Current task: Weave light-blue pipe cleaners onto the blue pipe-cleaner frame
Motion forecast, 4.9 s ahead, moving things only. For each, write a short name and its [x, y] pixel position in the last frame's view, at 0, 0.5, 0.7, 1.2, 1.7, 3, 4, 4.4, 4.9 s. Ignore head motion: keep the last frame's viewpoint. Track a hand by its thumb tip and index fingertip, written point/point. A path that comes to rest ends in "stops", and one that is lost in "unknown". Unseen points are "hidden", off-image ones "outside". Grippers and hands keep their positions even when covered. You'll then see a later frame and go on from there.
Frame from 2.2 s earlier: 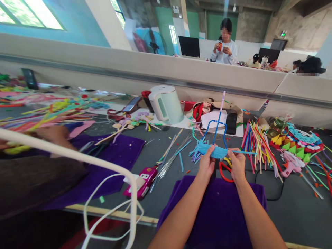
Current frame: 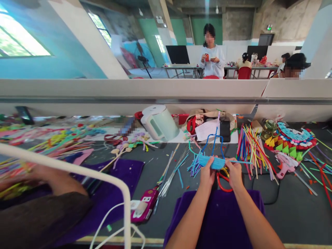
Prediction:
blue pipe-cleaner frame with light-blue weaving: [212, 161] [213, 161] [213, 162] [212, 161] [213, 164] [216, 172] [209, 168] stops
left hand: [214, 158]/[212, 157] [215, 158]/[214, 157] [214, 158]/[213, 157] [214, 158]/[212, 157] [219, 164]/[217, 160] [223, 174]/[220, 171] [212, 165]/[211, 164] [210, 164]/[208, 163] [210, 163]/[208, 162]
right hand: [226, 161]/[227, 163] [228, 161]/[229, 163] [228, 161]/[230, 163] [228, 160]/[227, 158] [229, 160]/[228, 159] [231, 175]/[224, 171] [222, 167]/[222, 168] [225, 165]/[224, 165] [226, 162]/[226, 163]

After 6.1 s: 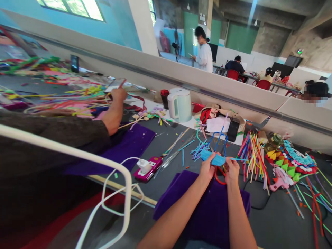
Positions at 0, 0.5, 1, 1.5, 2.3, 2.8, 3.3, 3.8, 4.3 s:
left hand: [215, 154]/[215, 152] [217, 154]/[217, 152] [217, 155]/[217, 153] [213, 158]/[211, 158] [207, 156]/[206, 153] [217, 160]/[216, 155] [222, 161]/[223, 151] [217, 162]/[221, 154] [217, 161]/[219, 154]
right hand: [227, 158]/[228, 159] [229, 158]/[230, 159] [230, 159]/[231, 160] [228, 161]/[229, 162] [230, 160]/[231, 161] [230, 160]/[231, 160] [225, 159]/[226, 160] [221, 160]/[221, 161] [222, 160]/[221, 161]

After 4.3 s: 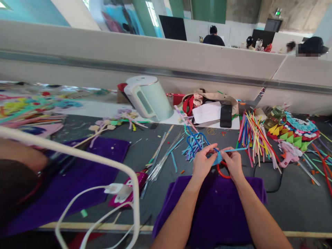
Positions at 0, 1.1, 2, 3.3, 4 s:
left hand: [216, 154]/[217, 144] [218, 155]/[219, 144] [222, 155]/[227, 145] [222, 153]/[223, 148] [217, 149]/[215, 146]
right hand: [222, 152]/[221, 153] [222, 152]/[221, 153] [229, 149]/[228, 149] [231, 149]/[231, 149] [226, 151]/[227, 150]

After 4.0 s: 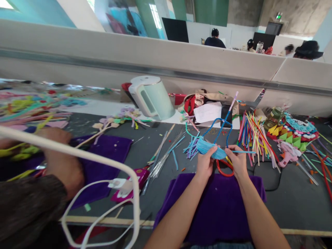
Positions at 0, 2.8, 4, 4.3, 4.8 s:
blue pipe-cleaner frame with light-blue weaving: [212, 149] [206, 142] [209, 142] [209, 143] [212, 144]
left hand: [218, 147]/[215, 145] [209, 151]/[210, 136] [210, 149]/[210, 135] [209, 150]/[210, 133] [216, 152]/[211, 134]
right hand: [226, 149]/[227, 149] [229, 154]/[228, 154] [224, 141]/[225, 147] [226, 142]/[228, 148] [230, 141]/[231, 147]

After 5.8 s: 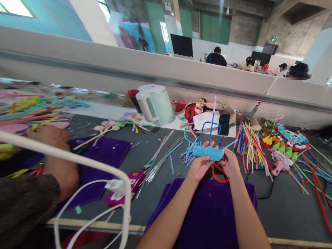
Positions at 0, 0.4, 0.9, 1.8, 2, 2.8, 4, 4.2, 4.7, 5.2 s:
blue pipe-cleaner frame with light-blue weaving: [209, 151] [209, 152] [209, 151] [208, 150] [209, 150] [213, 152] [208, 149] [203, 147] [183, 149] [168, 151]
scissors with red and yellow handles: [217, 168] [217, 168] [217, 168] [217, 168] [217, 168] [217, 168] [217, 168] [217, 168] [214, 165] [210, 165]
left hand: [210, 158]/[206, 140] [210, 158]/[206, 141] [211, 157]/[207, 140] [210, 156]/[208, 141] [211, 156]/[209, 141] [205, 149]/[204, 146] [205, 149]/[206, 145] [202, 148]/[202, 144] [180, 148]/[180, 145] [164, 150]/[164, 146]
right hand: [224, 149]/[223, 153] [223, 149]/[223, 153] [226, 148]/[224, 150] [225, 149]/[224, 150] [225, 149]/[225, 152] [226, 149]/[226, 151] [218, 152]/[218, 153] [218, 159]/[219, 156] [222, 170]/[220, 161] [207, 173]/[208, 164]

